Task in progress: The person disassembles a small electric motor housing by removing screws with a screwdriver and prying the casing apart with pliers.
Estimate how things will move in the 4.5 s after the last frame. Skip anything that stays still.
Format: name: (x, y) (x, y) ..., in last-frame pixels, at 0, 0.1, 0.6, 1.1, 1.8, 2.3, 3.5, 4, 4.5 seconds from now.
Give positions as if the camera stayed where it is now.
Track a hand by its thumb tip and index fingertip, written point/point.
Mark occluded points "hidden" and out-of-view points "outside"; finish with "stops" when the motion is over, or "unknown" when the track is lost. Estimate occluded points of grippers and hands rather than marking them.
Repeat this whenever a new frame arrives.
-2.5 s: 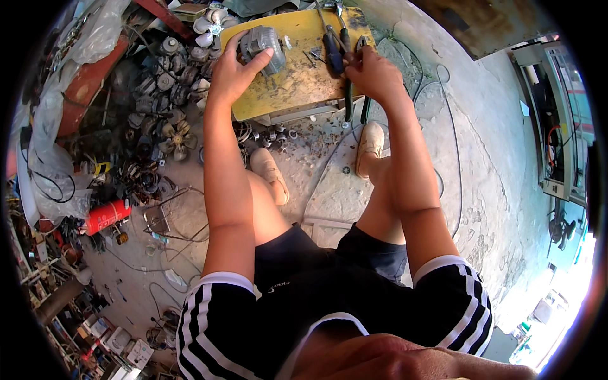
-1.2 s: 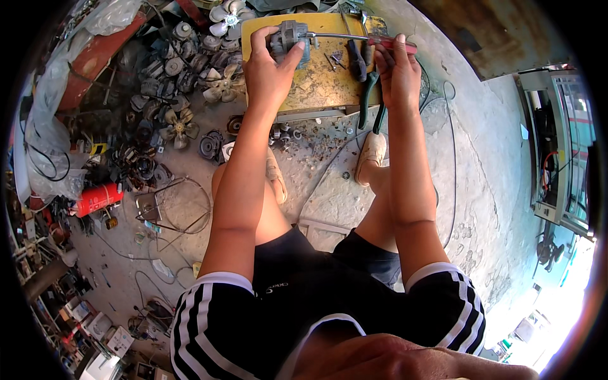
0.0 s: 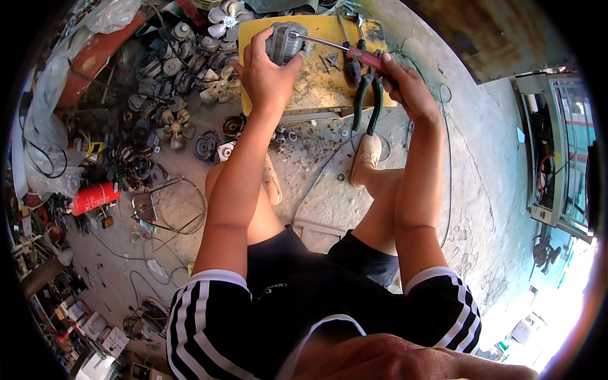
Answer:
right hand: (385, 55)/(376, 75) (385, 53)/(376, 65) (375, 53)/(363, 59) (369, 54)/(361, 57) (365, 58)/(358, 70) (376, 50)/(364, 63) (353, 65)/(360, 69) (354, 72)/(359, 65) (351, 74)/(359, 64)

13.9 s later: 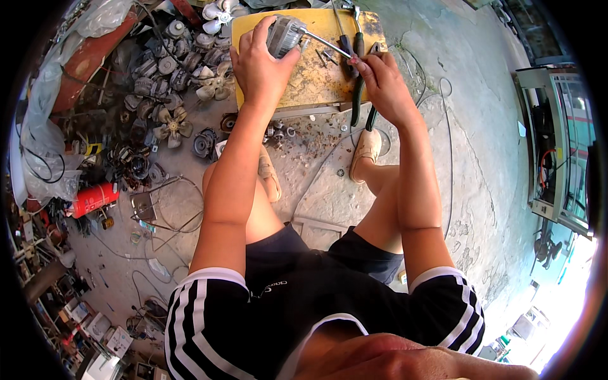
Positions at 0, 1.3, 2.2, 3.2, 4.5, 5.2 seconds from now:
red-handled screwdriver: (346, 54) (346, 56) (372, 75) stops
left hand: (296, 49)/(274, 19) (297, 50)/(276, 20) (300, 50)/(275, 21) (300, 51)/(277, 23) (302, 52)/(273, 26) (279, 41)/(269, 28)
right hand: (356, 68)/(365, 55) (350, 68)/(358, 58) (366, 77)/(381, 74) (308, 32)/(310, 27) (325, 42)/(327, 31) (296, 52)/(308, 36)

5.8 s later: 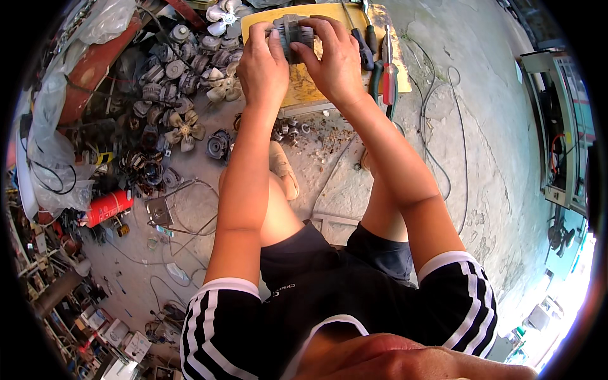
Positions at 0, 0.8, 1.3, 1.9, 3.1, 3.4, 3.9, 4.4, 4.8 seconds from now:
small gray electric motor: (293, 38) (296, 39) (298, 39) (298, 38) (290, 24) (290, 27) stops
red-handled screwdriver: (389, 66) (389, 66) (389, 66) (389, 66) (402, 33) (391, 32) (372, 32) (358, 39) (360, 37)
long thin metal screw: hidden (280, 28) (299, 29) hidden hidden hidden hidden hidden hidden
left hand: (279, 34)/(271, 27) (270, 26)/(265, 29) (297, 30)/(286, 26) (309, 57)/(294, 19) (302, 40)/(278, 2) (305, 45)/(278, 5) (294, 44)/(275, 13) (287, 39)/(278, 13) (288, 39)/(277, 14)
right hand: (297, 46)/(306, 23) (298, 39)/(305, 22) (308, 34)/(309, 24) (356, 45)/(360, 42) (400, 35)/(397, 46) (417, 21)/(409, 25) (409, 24)/(391, 32) (397, 30)/(374, 40) (396, 28)/(386, 43)

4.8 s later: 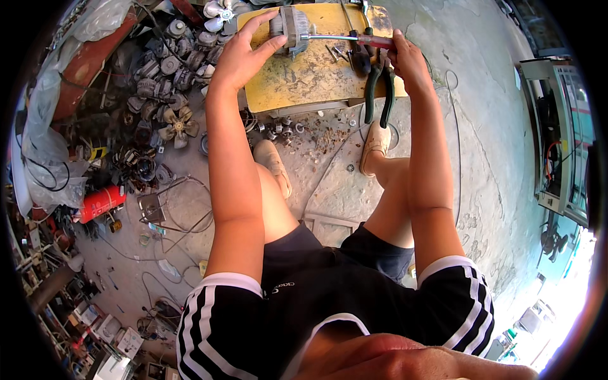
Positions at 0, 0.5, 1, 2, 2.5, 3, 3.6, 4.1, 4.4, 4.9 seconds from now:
right hand: (396, 30)/(384, 45) (396, 36)/(386, 34) (405, 37)/(391, 36) (400, 42)/(389, 37) (400, 43)/(392, 39) stops

